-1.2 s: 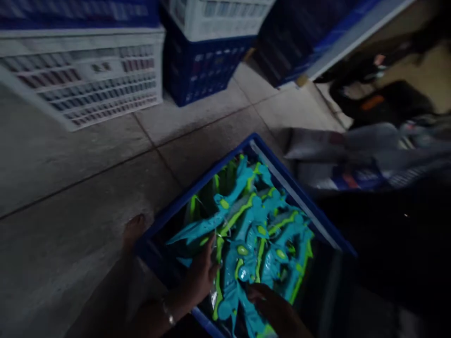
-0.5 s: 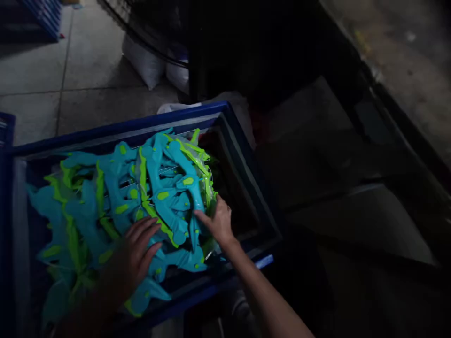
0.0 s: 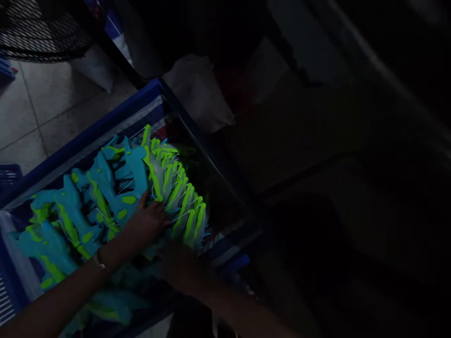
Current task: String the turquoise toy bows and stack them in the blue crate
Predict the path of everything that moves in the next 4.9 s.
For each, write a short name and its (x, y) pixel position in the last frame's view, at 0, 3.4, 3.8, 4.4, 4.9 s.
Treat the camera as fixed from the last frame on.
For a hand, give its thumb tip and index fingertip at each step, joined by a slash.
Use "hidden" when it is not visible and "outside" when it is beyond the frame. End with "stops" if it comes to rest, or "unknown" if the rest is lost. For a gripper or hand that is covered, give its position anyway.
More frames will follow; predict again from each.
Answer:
bunch of turquoise and green toy bows: (159, 192) (160, 203) (165, 198) (165, 199) (159, 206)
left hand: (167, 218)/(165, 221) (188, 232)/(189, 225) (178, 212)/(184, 206) (156, 210)/(164, 203) (144, 245)/(155, 237)

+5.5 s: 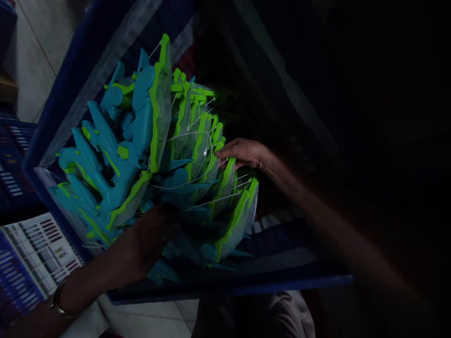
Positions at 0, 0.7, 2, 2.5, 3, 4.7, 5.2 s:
bunch of turquoise and green toy bows: (187, 178) (193, 172) (203, 152) (195, 153) (187, 163) (136, 306) (136, 306)
left hand: (161, 238)/(183, 222) (173, 227)/(183, 215) (233, 186)/(222, 158) (228, 187)/(230, 165) (231, 188)/(234, 165) unknown
right hand: (215, 155)/(218, 160) (214, 166)/(223, 161) (229, 146)/(225, 150) (224, 153)/(224, 152) (228, 154)/(230, 151) unknown

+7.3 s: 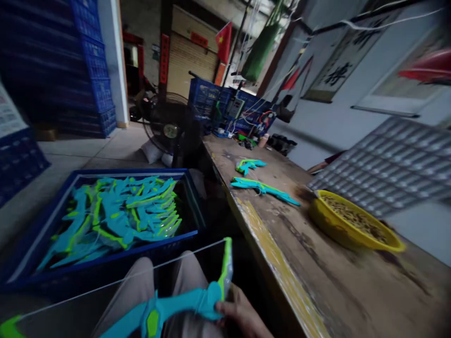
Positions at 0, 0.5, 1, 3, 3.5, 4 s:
turquoise and green toy bow: (154, 315) (160, 323) outside outside outside outside
right hand: (219, 306)/(215, 289) (220, 274)/(221, 262) (211, 309)/(207, 282) unknown

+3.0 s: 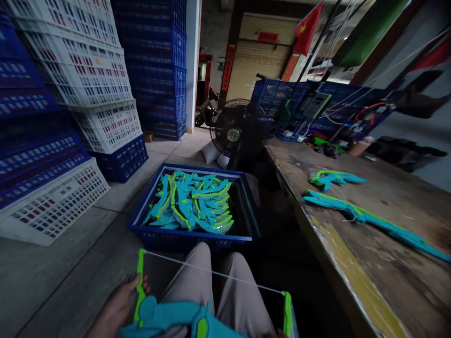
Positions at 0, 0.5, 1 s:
turquoise and green toy bow: (202, 322) (208, 314) (204, 319)
left hand: (145, 275)/(143, 272) (150, 337)/(169, 288) outside/(155, 298)

